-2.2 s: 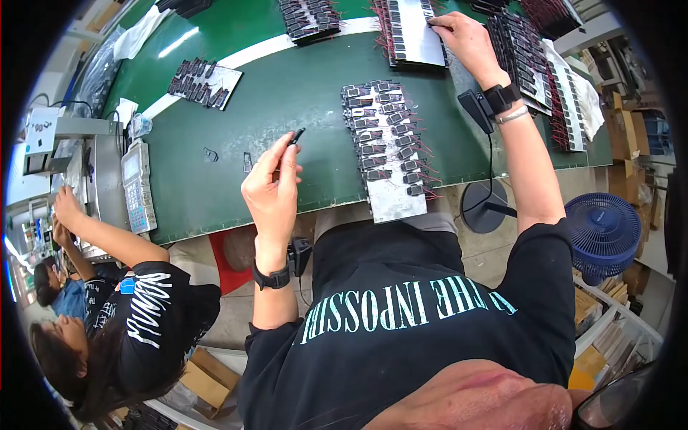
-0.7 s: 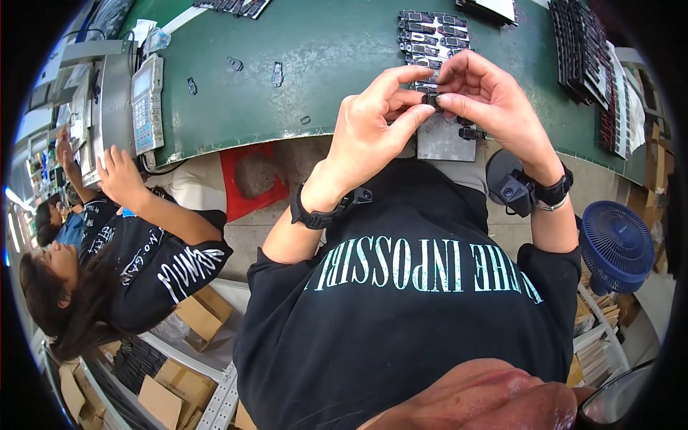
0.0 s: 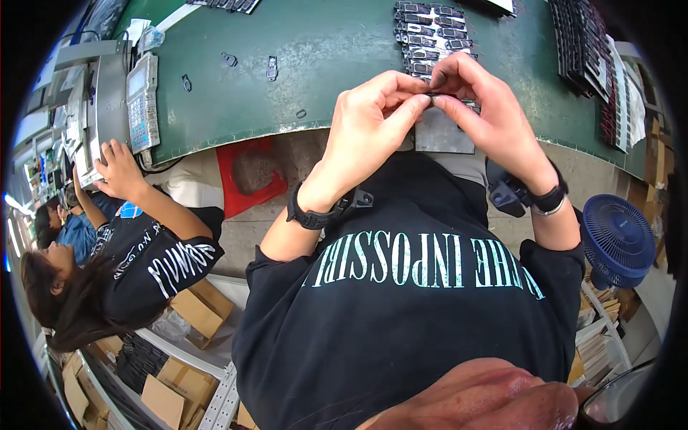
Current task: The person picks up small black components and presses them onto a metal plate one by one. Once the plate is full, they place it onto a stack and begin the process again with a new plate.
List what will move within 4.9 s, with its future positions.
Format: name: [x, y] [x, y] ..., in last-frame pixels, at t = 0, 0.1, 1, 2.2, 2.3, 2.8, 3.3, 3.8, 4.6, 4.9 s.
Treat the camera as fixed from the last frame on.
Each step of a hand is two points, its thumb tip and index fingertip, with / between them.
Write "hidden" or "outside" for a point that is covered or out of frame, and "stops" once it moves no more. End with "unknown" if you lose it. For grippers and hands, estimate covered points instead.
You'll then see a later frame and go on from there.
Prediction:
small black plastic housing: [431, 96] [434, 104] [506, 277] stops
small black plastic housing: [272, 68] [272, 68] [323, 115] [432, 186] [439, 188] [455, 217] [467, 232] [471, 245] [488, 262] [494, 266]
black mini speaker with red wires: [432, 96] [435, 104] hidden [477, 253] stops
black mini speaker with red wires: hidden hidden hidden [555, 119] [554, 131] [467, 240] [473, 247] [475, 256] [487, 264] [493, 267]
left hand: [421, 102]/[419, 87] [425, 112]/[422, 101] [330, 130]/[318, 128] [422, 192]/[425, 166] [428, 191]/[432, 166] [446, 211]/[455, 189] [454, 219]/[458, 204] [461, 230]/[460, 217] [438, 218]/[442, 207] [412, 208]/[417, 195]
right hand: [439, 103]/[430, 75] [447, 115]/[435, 83] [574, 82]/[576, 70] [549, 112]/[548, 100] [554, 121]/[552, 108] [467, 209]/[466, 198] [469, 216]/[466, 199] [469, 232]/[473, 217] [488, 245]/[490, 239] [493, 251]/[496, 246]

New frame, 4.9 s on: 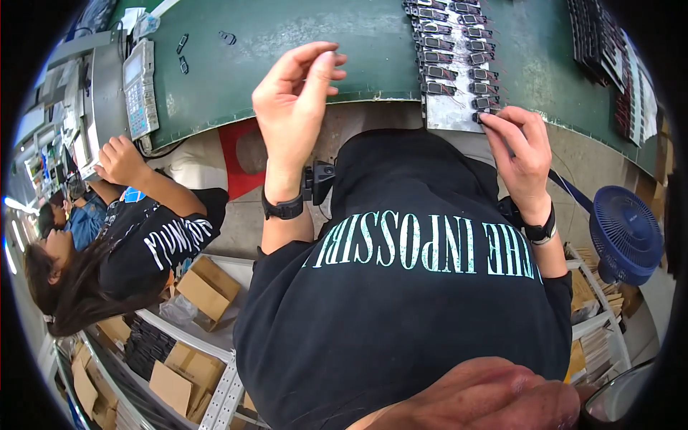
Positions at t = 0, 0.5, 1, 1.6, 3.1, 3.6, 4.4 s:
small black plastic housing: [480, 117] [504, 146] stops
small black plastic housing: [228, 38] [228, 38] [262, 35] [286, 52] [371, 76] [427, 106] [368, 13]
black mini speaker with red wires: [478, 117] [503, 146] stops
black mini speaker with red wires: hidden hidden hidden hidden [499, 41] [513, 85] [476, 28]
left hand: [332, 59]/[336, 45] [236, 40]/[226, 47] [260, 49]/[251, 39] [302, 65]/[296, 55] [353, 91]/[344, 68] [389, 106]/[391, 81] [377, 52]/[373, 25]
right hand: [491, 129]/[488, 114] [600, 110]/[596, 92] unknown

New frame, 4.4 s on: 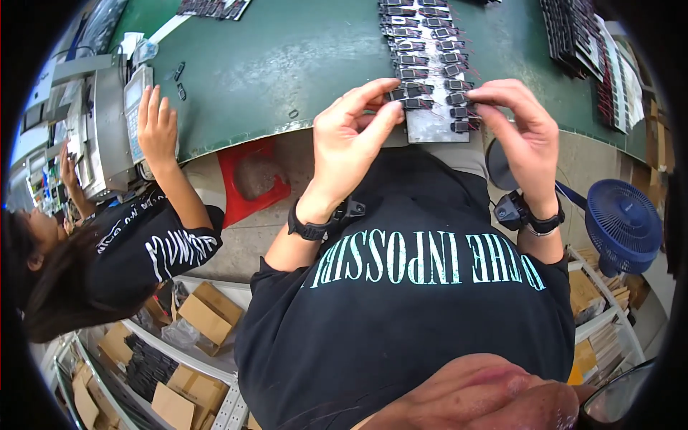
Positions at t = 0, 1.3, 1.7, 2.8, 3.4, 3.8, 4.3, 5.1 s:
small black plastic housing: [403, 94] [383, 116] [390, 113] [426, 179] [417, 149] [402, 122] [402, 112] [403, 96]
small black plastic housing: [181, 91] [181, 91] [181, 91] [181, 91] [181, 91] [181, 91] [181, 91] [209, 68]
black mini speaker with red wires: [470, 98] [388, 115] [393, 112] [426, 177] [415, 148] [399, 122] [399, 112] [399, 97]
left hand: [392, 108]/[390, 83] [375, 124]/[377, 107] [380, 120]/[382, 105] [415, 179]/[416, 172] [407, 151]/[400, 148] [388, 123]/[381, 119] [266, 80]/[261, 83] [209, 74]/[209, 73]
right hand: [480, 113]/[472, 100] [390, 115]/[383, 98] [401, 118]/[397, 105] [433, 180]/[424, 159] [499, 140]/[490, 123] outside outside outside

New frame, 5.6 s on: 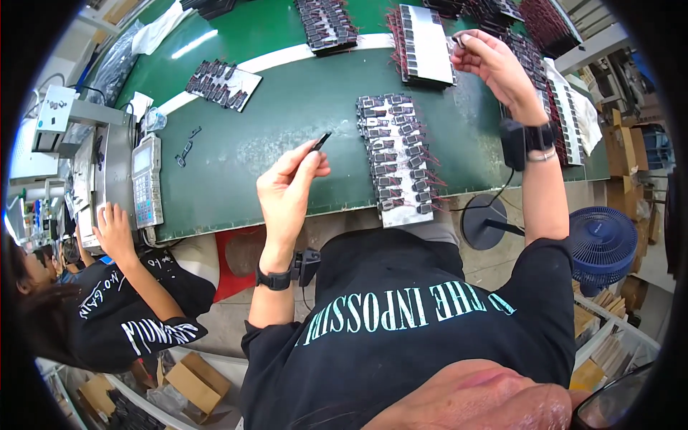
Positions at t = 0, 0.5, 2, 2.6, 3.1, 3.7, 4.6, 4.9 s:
small black plastic housing: [320, 142] [384, 150] [387, 174] [393, 186] [390, 214] [394, 215] [394, 215] hidden
black mini speaker with red wires: [458, 41] [429, 134] [389, 173] [393, 186] [387, 215] [391, 215] [391, 215] hidden
left hand: [310, 157]/[315, 142] [377, 162]/[374, 138] [382, 181]/[381, 163] [389, 189]/[385, 177] [360, 203]/[359, 189] [386, 203]/[361, 161] [380, 142]/[354, 126] [400, 137]/[367, 114]
right hand: [463, 38]/[451, 40] [441, 128]/[419, 117] [396, 172]/[388, 153] [402, 187]/[394, 176] [406, 215]/[401, 206] [441, 179]/[441, 147] [447, 153]/[431, 128] [449, 154]/[433, 130]

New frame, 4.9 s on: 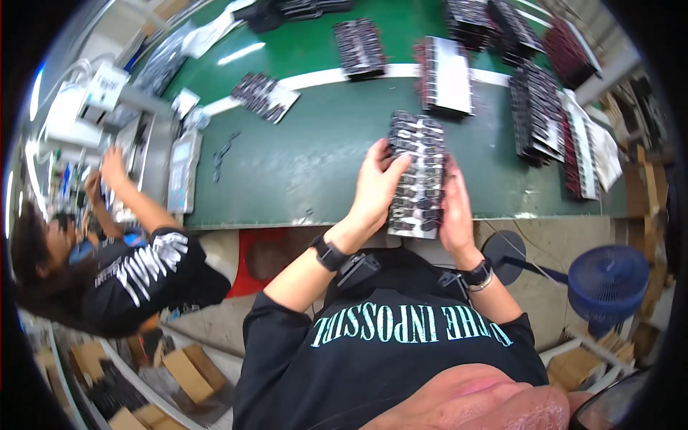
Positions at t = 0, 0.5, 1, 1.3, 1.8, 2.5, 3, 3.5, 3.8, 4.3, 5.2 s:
metal plate with two rows of assembled components: [415, 174] [397, 165] [348, 43] [353, 44] [349, 49] [357, 51] [357, 51] [357, 51] [357, 51] [357, 51] hidden
metal plate with red-wired mini speakers: [447, 74] [447, 74] [447, 74] [447, 74] [447, 74] [447, 74] [446, 73] [405, 190] [421, 190] [415, 196] [415, 196]
black mini speaker with red wires: hidden hidden hidden hidden hidden hidden hidden [420, 161] [420, 161] [421, 148] [451, 140]
bunch of loose black plastic housings: [222, 154] [222, 154] [222, 154] [222, 154] [222, 154] [222, 154] [222, 154] [222, 154] [222, 154] [230, 151] [325, 149]
left hand: [410, 159]/[385, 138] [385, 153]/[365, 127] [335, 29]/[321, 22] [346, 30]/[328, 24] [334, 28]/[322, 31] [448, 112]/[455, 98] [413, 89]/[433, 75] [409, 247]/[417, 237] [417, 251]/[420, 242] [253, 151]/[230, 131] [330, 146]/[329, 141]
right hand: [454, 177]/[443, 155] [465, 181]/[459, 152] [464, 184]/[479, 154] [462, 187]/[473, 157] [462, 187]/[469, 157] [466, 184]/[467, 162] [473, 181]/[473, 162] [449, 146]/[444, 135] [438, 141]/[439, 137] [441, 134]/[441, 131] [472, 156]/[459, 142]

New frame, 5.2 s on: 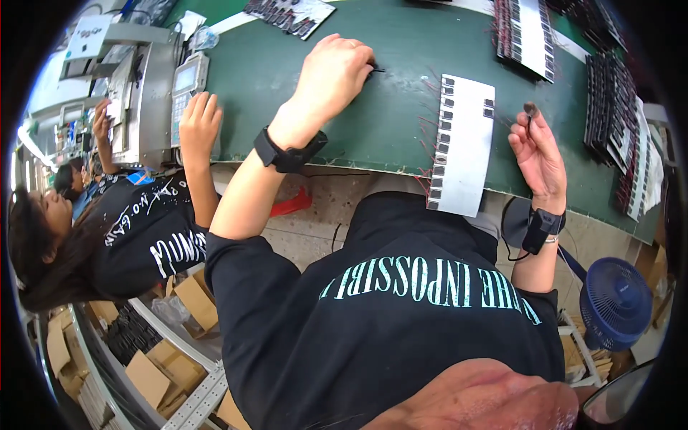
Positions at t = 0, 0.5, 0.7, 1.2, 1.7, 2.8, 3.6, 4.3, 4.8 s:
small black plastic housing: hidden hidden hidden hidden [381, 73] [417, 98] [453, 130] [462, 139] [489, 99]
black mini speaker with red wires: [530, 111] [521, 121] [512, 130] [511, 126] [532, 132] [492, 139] [456, 138] [463, 144] [492, 98]
bunch of loose black plastic housings: [360, 71] [346, 92] stops
left hand: [367, 69]/[367, 62] [475, 112]/[468, 107] [491, 128]/[483, 123] [450, 111]/[447, 105] [370, 71]/[370, 62] [409, 110]/[407, 93] [445, 128]/[453, 122] [455, 138]/[460, 132] [452, 135]/[452, 124]
right hand: [534, 123]/[522, 102] [515, 123]/[505, 101] [505, 133]/[499, 105] [513, 127]/[508, 113] [532, 132]/[528, 119] [502, 135]/[500, 121] [468, 131]/[466, 122] [468, 142]/[463, 125] [493, 109]/[490, 96]

